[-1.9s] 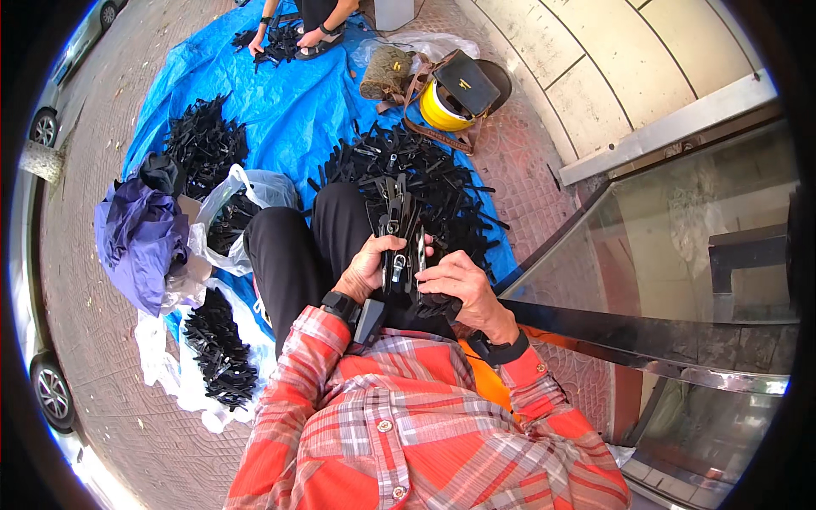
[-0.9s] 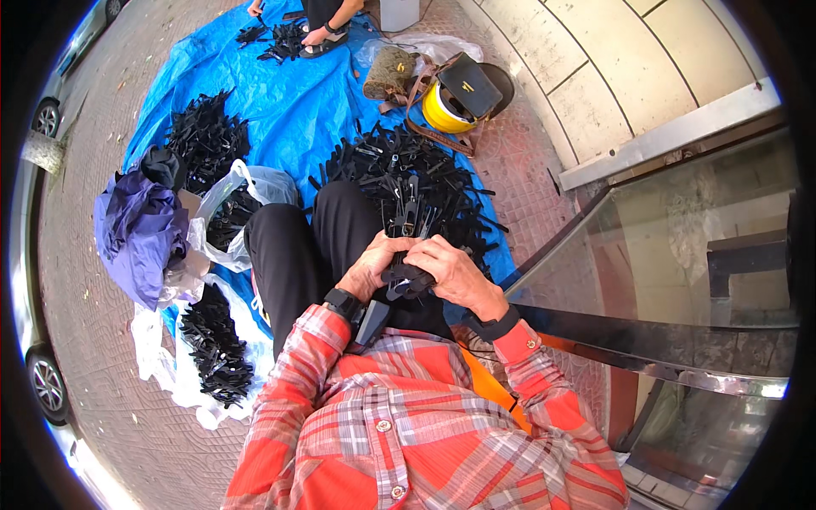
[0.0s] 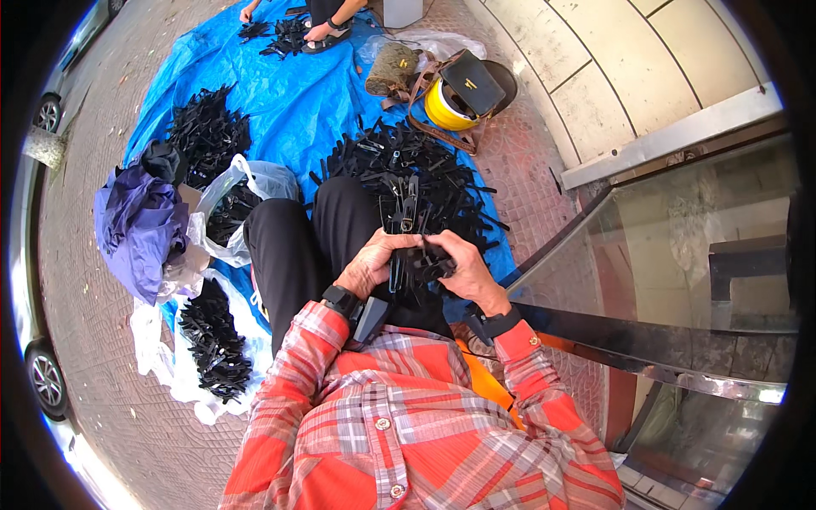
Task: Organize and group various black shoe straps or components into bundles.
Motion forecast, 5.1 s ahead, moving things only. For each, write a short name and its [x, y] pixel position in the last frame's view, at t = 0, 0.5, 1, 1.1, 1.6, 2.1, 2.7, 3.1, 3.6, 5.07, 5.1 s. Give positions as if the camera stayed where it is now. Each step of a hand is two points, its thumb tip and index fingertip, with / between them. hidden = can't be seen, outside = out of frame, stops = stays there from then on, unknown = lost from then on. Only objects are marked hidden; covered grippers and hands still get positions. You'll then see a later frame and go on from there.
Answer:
bunch of black buckled straps: [402, 229] [402, 234] [398, 233] [400, 233] [404, 236] [377, 231] [189, 272] [187, 262] [289, 226] [365, 274] [365, 272]
bundle of black shoe straps: [432, 264] [452, 260] [459, 250] [498, 240] [460, 241] [467, 210] [247, 218] [260, 203] hidden hidden hidden
left hand: [416, 238]/[420, 235] [413, 236]/[420, 234] [409, 234]/[419, 224] [412, 233]/[421, 223] [419, 251]/[422, 233] [394, 245]/[405, 231] [199, 297]/[202, 277] [195, 286]/[200, 265] [301, 246]/[313, 223] [378, 291]/[389, 270] [377, 284]/[386, 266]
right hand: [430, 267]/[430, 239] [447, 268]/[454, 243] [440, 254]/[452, 235] [475, 232]/[488, 215] [451, 229]/[449, 226] [464, 200]/[456, 195] [235, 212]/[237, 214] [253, 215]/[269, 183] [314, 176]/[303, 196] [480, 174]/[478, 164] [489, 174]/[489, 163]

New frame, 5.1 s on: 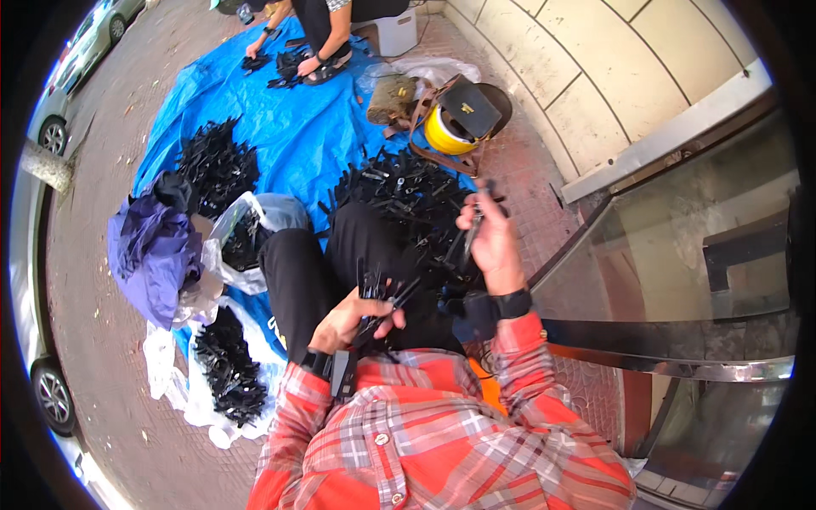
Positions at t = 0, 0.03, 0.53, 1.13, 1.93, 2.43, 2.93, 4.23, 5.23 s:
bundle of black shoe straps: [474, 227] [486, 221] [437, 296] [420, 311] [427, 294] [434, 280] [461, 279] [436, 283] [444, 279]
left hand: [390, 311]/[400, 292] [389, 305]/[397, 288] [393, 290]/[398, 279] [391, 292]/[398, 288] [399, 292]/[406, 289] [400, 300]/[406, 291] [396, 305]/[400, 279] [394, 298]/[396, 280] [394, 296]/[398, 284]
right hand: [481, 196]/[478, 187] [489, 195]/[489, 184] [420, 292]/[411, 274] [425, 297]/[405, 286] [425, 297]/[417, 277] [414, 263]/[416, 267] [435, 272]/[441, 267] [410, 290]/[417, 289] [432, 263]/[433, 258]

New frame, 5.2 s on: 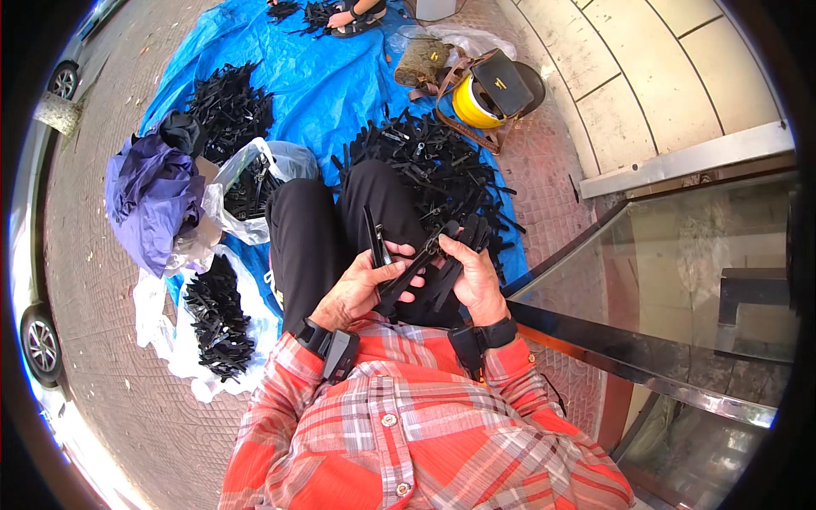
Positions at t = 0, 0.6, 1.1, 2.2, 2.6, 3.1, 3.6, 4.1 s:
bunch of black buckled straps: [386, 265] [381, 264] [381, 264] [387, 271] [390, 280] [391, 289] [378, 269] hidden
bundle of black shoe straps: [459, 255] [441, 253] [433, 260] [476, 244] [412, 295] [441, 275] [396, 311] [247, 184]
left hand: [405, 266]/[410, 253] [404, 269]/[397, 256] [405, 271]/[403, 256] [389, 254]/[410, 253] [390, 264]/[417, 270] [384, 245]/[420, 252] [377, 238]/[409, 242] [214, 221]/[216, 215]
right hand: [449, 236]/[450, 231] [422, 251]/[426, 241] [409, 263]/[414, 262] [465, 228]/[468, 214] [419, 292]/[401, 276] [421, 277]/[431, 253] [393, 309]/[377, 303] [224, 183]/[229, 185]

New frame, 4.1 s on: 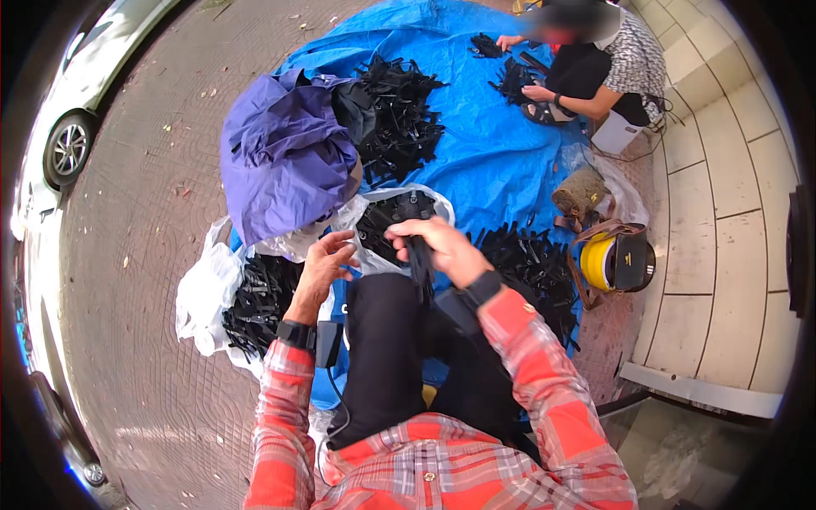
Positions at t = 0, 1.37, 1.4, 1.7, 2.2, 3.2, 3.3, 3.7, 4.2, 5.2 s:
handful of loose black straps: hidden hidden hidden hidden [522, 337] [562, 352] [557, 343] [553, 340] [544, 359] [513, 399]
left hand: [353, 245]/[352, 233] [278, 284]/[274, 269] [272, 287]/[268, 273] [257, 289]/[252, 274] [224, 309]/[218, 296] [567, 379]/[570, 364] [564, 364]/[561, 356] [570, 326]/[569, 331] [561, 345]/[560, 351] [507, 421]/[508, 416]
right hand: [395, 226]/[396, 229] [513, 353]/[534, 355] [505, 353]/[531, 358] [516, 332]/[540, 354] [509, 340]/[520, 341] [541, 377]/[566, 344] [535, 381]/[567, 346] [530, 377]/[547, 361] [563, 403]/[545, 395] [537, 406]/[532, 400]

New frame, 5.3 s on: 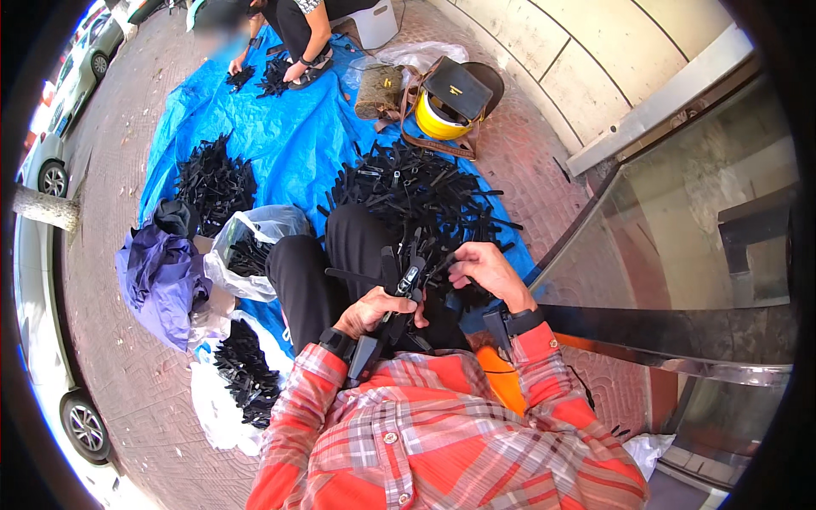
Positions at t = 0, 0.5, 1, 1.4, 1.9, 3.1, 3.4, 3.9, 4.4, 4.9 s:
handful of loose black straps: [405, 286] [404, 281] [410, 281] [408, 283] [402, 282] [403, 282] [402, 277] [407, 275] [415, 264] [404, 285]
bundle of black shoe straps: hidden hidden [491, 237] [439, 270] [469, 270] [498, 251] [430, 317] [475, 262] [446, 276] [452, 276]
left hand: [415, 307]/[426, 300] [426, 297]/[434, 287] [428, 300]/[431, 297] [418, 291]/[428, 280] [411, 291]/[423, 280] [417, 284]/[424, 286] [415, 284]/[422, 285] [429, 294]/[429, 280] [438, 283]/[434, 267] [419, 293]/[427, 268]
right hand: [458, 265]/[452, 264] [418, 275]/[419, 259] [466, 241]/[471, 238] [426, 271]/[429, 278] [460, 257]/[449, 253] [476, 250]/[474, 244] [439, 316]/[415, 304] [451, 252]/[455, 264] [428, 288]/[435, 281] [436, 293]/[440, 266]

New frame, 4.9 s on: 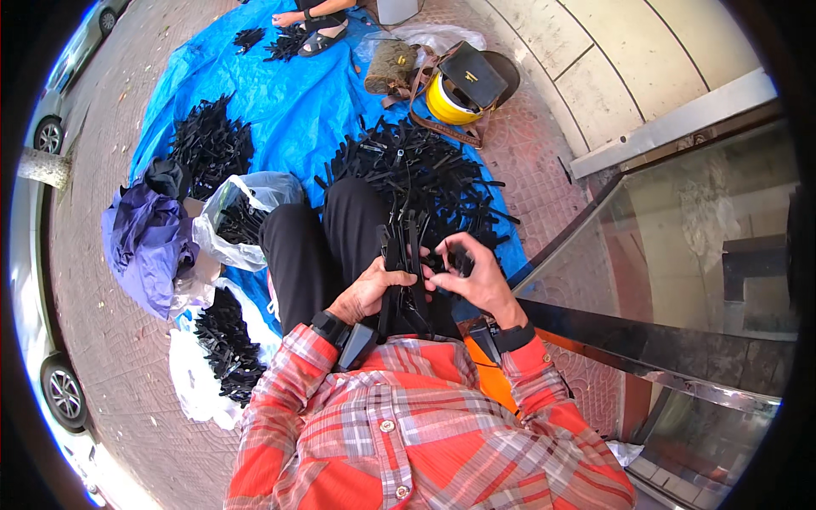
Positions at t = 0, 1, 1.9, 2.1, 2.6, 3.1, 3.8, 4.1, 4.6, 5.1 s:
handful of loose black straps: [402, 268] [403, 266] [400, 263] [400, 254] [408, 259] [400, 251] [416, 257] [416, 269] [401, 267] [391, 267]
bundle of black shoe straps: [454, 264] [444, 260] [445, 272] [488, 254] [466, 268] [468, 252] [490, 248] [453, 248] [480, 241] [463, 265]
left hand: [417, 277]/[427, 253] [413, 278]/[423, 266] [416, 267]/[421, 265] [416, 263]/[420, 258] [423, 265]/[423, 269] [415, 268]/[428, 257] [426, 286]/[433, 284] [429, 292]/[437, 292] [414, 292]/[431, 269] [409, 267]/[420, 259]
right hand: [435, 279]/[442, 253] [440, 236]/[435, 243] [454, 267]/[452, 253] [468, 260]/[477, 255] [440, 270]/[448, 263] [458, 238]/[458, 231] [486, 228]/[482, 217] [442, 231]/[436, 225] [488, 211]/[480, 208] [440, 270]/[446, 244]

